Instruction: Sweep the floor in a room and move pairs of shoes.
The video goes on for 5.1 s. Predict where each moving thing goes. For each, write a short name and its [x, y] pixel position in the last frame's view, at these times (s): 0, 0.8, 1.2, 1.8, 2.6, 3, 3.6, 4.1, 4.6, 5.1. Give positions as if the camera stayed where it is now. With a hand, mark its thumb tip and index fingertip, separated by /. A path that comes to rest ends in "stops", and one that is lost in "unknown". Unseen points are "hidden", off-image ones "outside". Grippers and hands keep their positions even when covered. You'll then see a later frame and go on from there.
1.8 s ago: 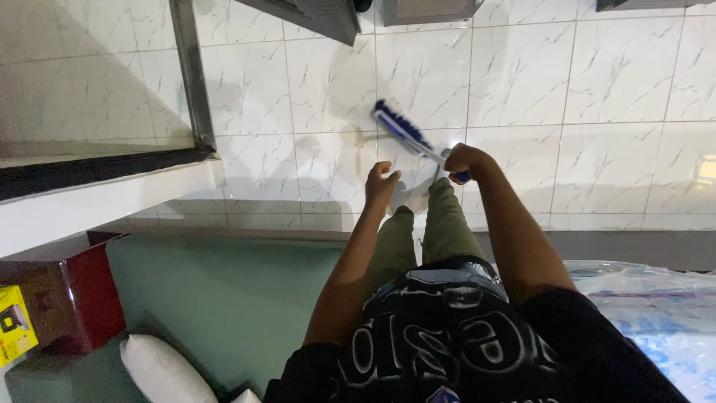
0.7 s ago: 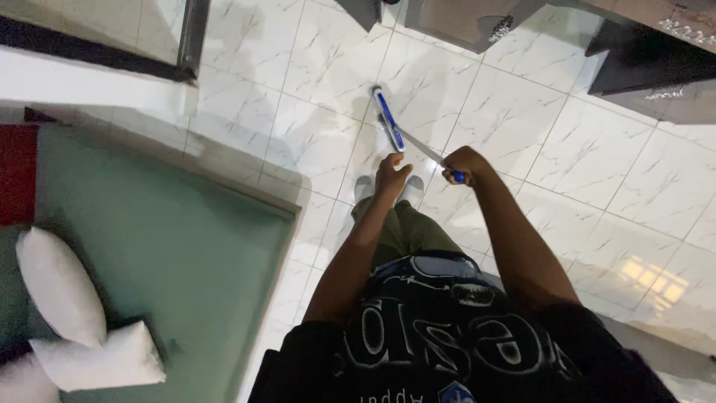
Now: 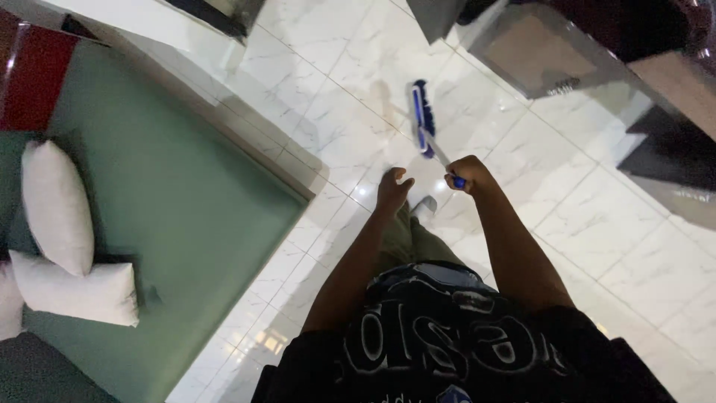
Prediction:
blue and white broom: [434, 146] [388, 109] [419, 125] [466, 201] [542, 288] [580, 322] [624, 391] [602, 393] [546, 344] [485, 266]
left hand: [414, 178]/[405, 168] [411, 131]/[396, 127] [452, 136]/[435, 139] [510, 223]/[494, 226] [563, 292]/[554, 295] [597, 315]/[588, 315] [647, 371]/[639, 367] [638, 378]/[631, 375] [591, 338]/[584, 337] [562, 299]/[553, 299]
right hand: [448, 167]/[447, 172] [422, 124]/[428, 124] [458, 115]/[463, 112] [491, 180]/[494, 177] [540, 253]/[543, 252] [581, 281]/[576, 280] [605, 359]/[599, 356] [586, 364]/[579, 360] [537, 313]/[531, 306] [476, 239]/[468, 233]

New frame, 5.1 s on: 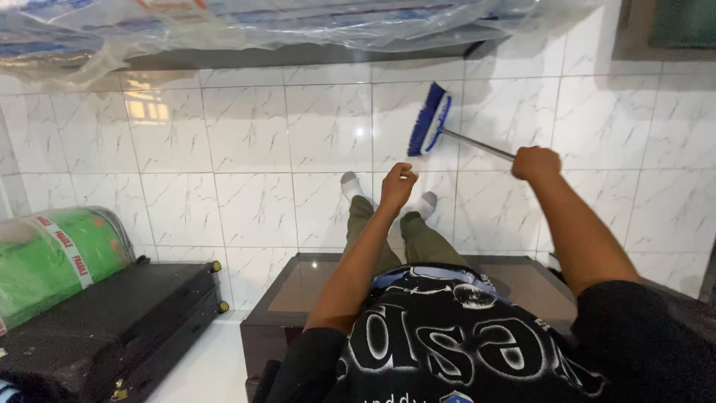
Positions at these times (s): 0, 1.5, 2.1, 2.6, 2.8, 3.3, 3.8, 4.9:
blue and white broom: [473, 143] [606, 170] [552, 131] [665, 133] [707, 106] [643, 39] [548, 14] outside
left hand: [416, 174]/[410, 165] [482, 181]/[473, 172] [476, 148]/[469, 141] [512, 136]/[505, 124] [561, 152]/[562, 127] [583, 78]/[590, 60] [528, 25]/[521, 20] outside
right hand: [523, 166]/[525, 163] [627, 206]/[628, 203] [579, 172]/[583, 171] [675, 180]/[676, 182] [715, 150]/[707, 153] [632, 66]/[646, 41] [592, 55]/[606, 22] [595, 15]/outside

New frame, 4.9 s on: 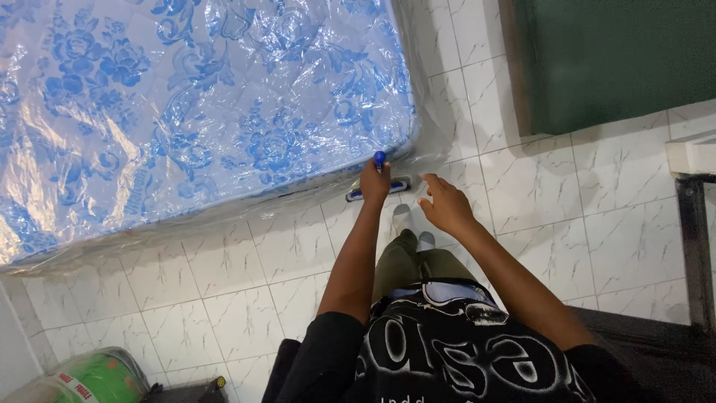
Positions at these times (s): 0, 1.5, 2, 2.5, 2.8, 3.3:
blue and white broom: [378, 179] [446, 84] hidden hidden hidden hidden
left hand: [387, 161]/[378, 161] outside outside outside outside outside
right hand: [421, 202]/[427, 176] outside outside outside outside outside

